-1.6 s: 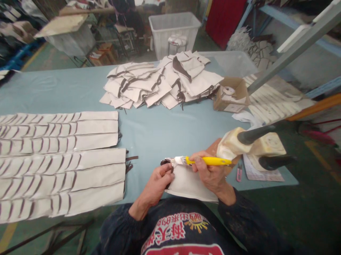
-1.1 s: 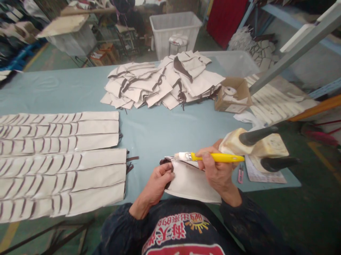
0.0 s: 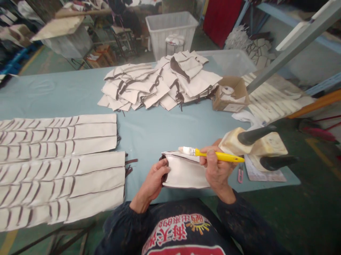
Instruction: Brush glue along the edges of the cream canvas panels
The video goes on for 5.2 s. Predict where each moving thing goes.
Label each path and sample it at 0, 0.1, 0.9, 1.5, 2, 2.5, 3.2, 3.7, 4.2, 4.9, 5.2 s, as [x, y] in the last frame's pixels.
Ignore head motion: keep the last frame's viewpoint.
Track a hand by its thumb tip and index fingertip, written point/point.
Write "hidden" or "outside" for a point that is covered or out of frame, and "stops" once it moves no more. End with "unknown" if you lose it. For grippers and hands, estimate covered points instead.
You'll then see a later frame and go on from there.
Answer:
yellow-handled glue brush: [212, 155] [214, 156] [256, 173] [243, 159] [252, 164] [250, 164] [259, 171] [218, 165] [219, 171] [223, 177] [224, 175]
cream canvas panel with brown lining: [185, 171] [185, 167] [177, 159] [177, 160] [179, 160] [180, 159] [185, 159] [183, 161] [191, 188] [195, 192] [195, 190]
left hand: [172, 169]/[172, 165] [170, 166]/[168, 162] [167, 166]/[167, 161] [167, 169]/[168, 164] [167, 167]/[168, 164] [169, 167]/[169, 164] [172, 165]/[172, 160] [177, 172]/[178, 167] [180, 182]/[185, 175] [182, 186]/[188, 179] [181, 185]/[187, 176]
right hand: [208, 150]/[199, 154] [212, 150]/[203, 154] [265, 169]/[251, 170] [241, 153]/[234, 157] [254, 158]/[243, 159] [247, 160]/[240, 161] [257, 163]/[247, 165] [222, 157]/[211, 161] [219, 165]/[206, 171] [219, 173]/[206, 176] [222, 171]/[209, 174]

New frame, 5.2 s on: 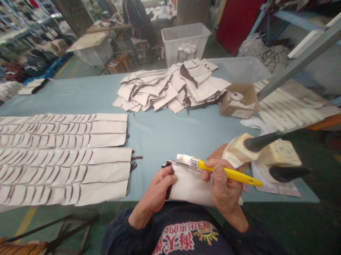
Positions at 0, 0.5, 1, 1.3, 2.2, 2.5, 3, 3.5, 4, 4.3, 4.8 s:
yellow-handled glue brush: [218, 170] [220, 166] [225, 169] [211, 173] [214, 171] [217, 166] [220, 168] [228, 167] [209, 170] [206, 172] [223, 174]
cream canvas panel with brown lining: [192, 184] [190, 178] [177, 160] [177, 160] [179, 161] [178, 160] [178, 161] [186, 168] [189, 173] [188, 172] [187, 163]
left hand: [179, 178]/[186, 172] [178, 175]/[183, 170] [172, 175]/[179, 179] [172, 175]/[178, 181] [176, 176]/[181, 183] [175, 176]/[182, 180] [175, 177]/[180, 183] [176, 170]/[179, 168] [180, 175]/[183, 173] [180, 176]/[186, 182] [182, 181]/[189, 187]
right hand: [216, 166]/[205, 168] [221, 160]/[209, 163] [222, 159]/[213, 168] [208, 162]/[203, 172] [213, 162]/[205, 171] [217, 157]/[209, 167] [220, 158]/[213, 168] [228, 157]/[222, 166] [213, 159]/[204, 167] [212, 162]/[202, 170] [222, 162]/[215, 173]

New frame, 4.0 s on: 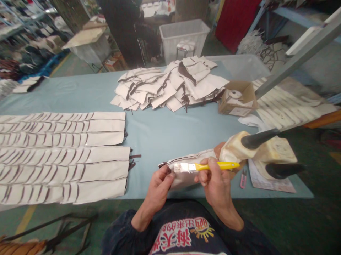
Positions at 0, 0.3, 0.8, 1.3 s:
yellow-handled glue brush: [206, 167] [203, 170] [219, 171] [220, 176]
cream canvas panel with brown lining: [186, 171] [185, 170] [184, 161] [184, 163]
left hand: [177, 173]/[181, 170] [177, 174]/[183, 180] [179, 179]/[186, 184] [183, 180]/[189, 185]
right hand: [209, 157]/[201, 165] [208, 159]/[199, 168] [219, 159]/[212, 170] [220, 161]/[215, 173]

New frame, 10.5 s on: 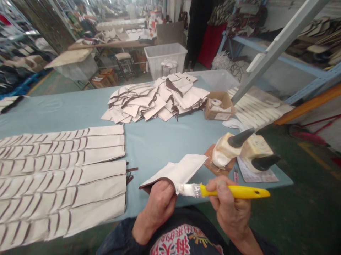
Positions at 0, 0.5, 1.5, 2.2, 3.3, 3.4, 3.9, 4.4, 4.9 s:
yellow-handled glue brush: [221, 191] [216, 191] [204, 183] [204, 206] [217, 201] [218, 195] [208, 177] [192, 158] [198, 149]
cream canvas panel with brown lining: [176, 174] [177, 174] [185, 201] [183, 207] [182, 171] [182, 170] [183, 180] [180, 180] [185, 176]
left hand: [173, 190]/[181, 196] [173, 188]/[177, 198] [179, 194]/[182, 193] [181, 197]/[185, 195] [174, 191]/[180, 198] [175, 188]/[180, 197] [181, 175]/[186, 175] [182, 174]/[183, 177] [177, 186]/[174, 193]
right hand: [215, 181]/[205, 194] [213, 177]/[205, 191] [199, 179]/[193, 186] [197, 200]/[192, 208] [207, 189]/[200, 198] [209, 183]/[201, 192] [202, 170]/[195, 175] [191, 156]/[186, 155] [198, 146]/[193, 148]

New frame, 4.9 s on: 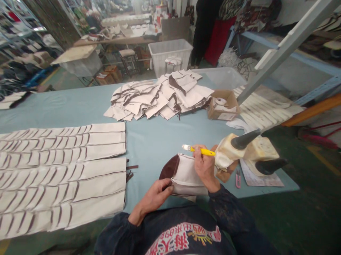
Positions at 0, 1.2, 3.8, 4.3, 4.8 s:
yellow-handled glue brush: [199, 150] [207, 190] [236, 162] [233, 168] [229, 175]
cream canvas panel with brown lining: [184, 176] [178, 174] hidden hidden [183, 174]
right hand: [199, 147]/[193, 148] [197, 186]/[191, 194] [236, 156]/[229, 162] unknown

